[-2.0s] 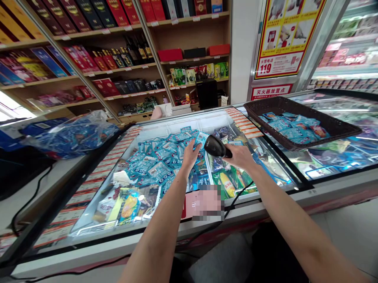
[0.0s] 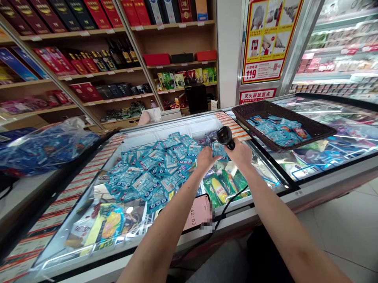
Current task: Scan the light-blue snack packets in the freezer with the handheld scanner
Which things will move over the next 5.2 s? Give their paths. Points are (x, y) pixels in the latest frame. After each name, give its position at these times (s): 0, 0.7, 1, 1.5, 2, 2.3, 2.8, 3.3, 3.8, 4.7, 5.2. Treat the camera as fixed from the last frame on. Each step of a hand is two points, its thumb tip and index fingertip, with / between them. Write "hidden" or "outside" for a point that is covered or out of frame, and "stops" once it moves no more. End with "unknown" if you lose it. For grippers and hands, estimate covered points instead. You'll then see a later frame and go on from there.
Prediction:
black handheld barcode scanner: (226, 138) (208, 153) (205, 156) (204, 158) (204, 158) (204, 159) (203, 158) (203, 160) (201, 164) (199, 171) (199, 171)
light-blue snack packet: (217, 149) (186, 149) (186, 149) (185, 150) (185, 151) (185, 151) (185, 150) (188, 153) (187, 153) hidden hidden
left hand: (221, 157)/(213, 153) (181, 156)/(177, 149) (181, 156)/(177, 149) (182, 156)/(178, 149) (182, 156)/(178, 149) (182, 156)/(179, 150) (182, 157)/(179, 150) (184, 157)/(181, 150) (185, 158)/(184, 152) (161, 167)/(150, 140) (98, 153)/(130, 189)
right hand: (226, 146)/(233, 143) (215, 161)/(216, 154) (212, 165)/(213, 157) (212, 166)/(212, 158) (211, 166)/(211, 158) (211, 167)/(211, 158) (211, 167)/(211, 158) (211, 167)/(210, 159) (205, 175)/(207, 161) (199, 153)/(190, 129) (195, 138)/(188, 178)

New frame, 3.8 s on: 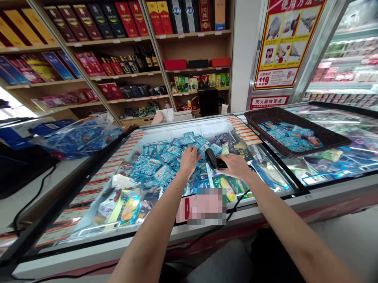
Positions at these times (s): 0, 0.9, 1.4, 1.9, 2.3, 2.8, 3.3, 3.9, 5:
black handheld barcode scanner: (214, 160) (213, 166) (213, 166) (213, 166) (213, 163) (166, 141) (184, 147) (193, 152) (197, 156)
light-blue snack packet: hidden hidden hidden hidden hidden (205, 150) (206, 148) (214, 145) (215, 148)
left hand: (200, 155)/(199, 149) (183, 158)/(177, 134) (147, 139)/(167, 169) (186, 144)/(198, 171) (216, 174)/(216, 181) (170, 154)/(169, 149) (182, 154)/(181, 148) (188, 159)/(187, 155) (190, 163)/(191, 158)
right hand: (218, 171)/(220, 158) (216, 149)/(211, 127) (221, 133)/(211, 166) (217, 140)/(217, 160) (218, 177)/(222, 168) (210, 153)/(212, 149) (203, 154)/(210, 145) (220, 144)/(222, 137) (220, 145)/(219, 142)

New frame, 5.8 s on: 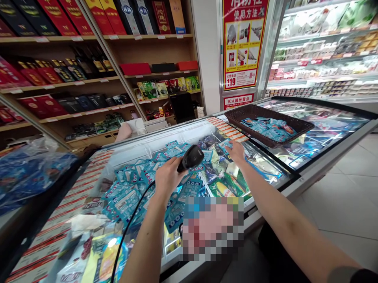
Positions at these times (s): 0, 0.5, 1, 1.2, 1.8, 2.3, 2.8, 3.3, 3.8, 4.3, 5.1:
black handheld barcode scanner: (190, 159) (194, 163) (196, 165) (195, 163) (195, 163) (197, 166) (198, 166) (197, 166) (197, 166) (193, 164) (183, 159)
light-blue snack packet: hidden hidden (207, 156) (207, 154) (210, 153) (211, 155) (210, 155) (211, 154) (211, 153) (221, 150) (223, 152)
left hand: (186, 169)/(184, 162) (190, 171)/(189, 164) (192, 173)/(191, 166) (191, 171)/(190, 165) (191, 171)/(189, 165) (193, 173)/(192, 166) (193, 174)/(192, 167) (193, 174)/(191, 167) (193, 174)/(192, 167) (190, 173)/(187, 166) (181, 169)/(177, 163)
right hand: (227, 147)/(229, 143) (213, 151)/(214, 148) (207, 162)/(213, 150) (209, 160)/(212, 144) (216, 151)/(214, 145) (216, 152)/(214, 147) (215, 151)/(215, 147) (216, 151)/(216, 146) (217, 149)/(216, 145) (228, 148)/(226, 146) (200, 166)/(198, 157)

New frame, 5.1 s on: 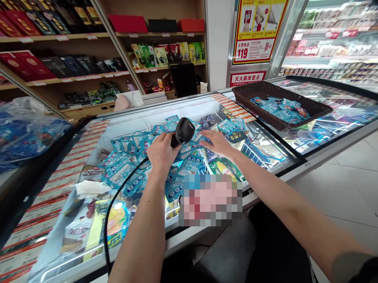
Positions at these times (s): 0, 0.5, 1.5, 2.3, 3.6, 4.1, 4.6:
black handheld barcode scanner: (182, 132) (183, 132) (185, 135) (187, 136) (193, 140) (191, 138) (190, 138)
light-blue snack packet: (200, 138) (202, 139) (204, 141) (211, 132) (210, 126) (219, 123) (224, 127)
left hand: (180, 143)/(176, 136) (180, 143)/(176, 135) (182, 145)/(178, 137) (183, 146)/(180, 138) (190, 148)/(186, 142) (188, 147)/(185, 140) (188, 147)/(184, 140)
right hand: (201, 142)/(199, 133) (202, 137)/(203, 133) (206, 144)/(206, 129) (213, 131)/(215, 126) (216, 125)/(216, 122) (225, 123)/(226, 120) (223, 129)/(227, 124)

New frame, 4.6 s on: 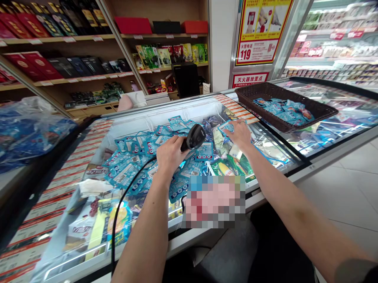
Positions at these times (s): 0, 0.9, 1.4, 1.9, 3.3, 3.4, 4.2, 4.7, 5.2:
black handheld barcode scanner: (193, 138) (191, 137) (191, 137) (192, 137) (195, 140) (195, 140) (188, 135) (184, 134) (183, 134)
light-blue snack packet: (227, 128) (236, 126) (236, 126) (236, 126) (236, 126) (236, 126) hidden hidden hidden
light-blue snack packet: (204, 151) (204, 151) (209, 140) (214, 130) (212, 127) (212, 127) (230, 127) (236, 127) (236, 127)
left hand: (191, 147)/(187, 141) (188, 146)/(183, 138) (189, 146)/(183, 139) (190, 147)/(184, 140) (193, 149)/(188, 143) (193, 148)/(188, 142) (185, 145)/(181, 138) (181, 144)/(176, 137) (181, 144)/(177, 138)
right hand: (226, 130)/(230, 124) (211, 153)/(209, 139) (210, 145)/(214, 134) (218, 135)/(217, 124) (218, 131)/(216, 121) (219, 131)/(216, 121) (228, 129)/(231, 123) (215, 135)/(218, 134) (204, 160)/(208, 147)

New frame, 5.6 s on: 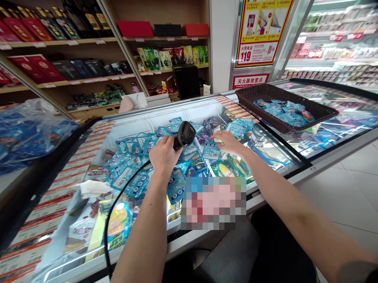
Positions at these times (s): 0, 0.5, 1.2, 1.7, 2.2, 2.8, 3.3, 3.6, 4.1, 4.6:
black handheld barcode scanner: (184, 135) (185, 136) (195, 142) (196, 142) (196, 141) (192, 139) (184, 136) (180, 135) stops
light-blue snack packet: (211, 150) (216, 142) (216, 128) (215, 128) (216, 128) (225, 127) (225, 125) (222, 125) stops
light-blue snack packet: hidden hidden hidden hidden hidden hidden hidden (195, 128) (195, 128) (200, 134)
left hand: (182, 145)/(177, 139) (182, 145)/(177, 139) (191, 149)/(189, 143) (191, 150)/(189, 144) (191, 150)/(189, 144) (188, 148)/(185, 142) (180, 145)/(177, 139) (177, 144)/(173, 138) stops
right hand: (214, 144)/(209, 140) (216, 139)/(218, 130) (223, 128)/(226, 126) (222, 129)/(224, 127) (224, 128)/(226, 125) (225, 132)/(227, 126) (219, 134)/(219, 129) (209, 138)/(207, 129) (203, 139)/(199, 135) (204, 138)/(204, 134)

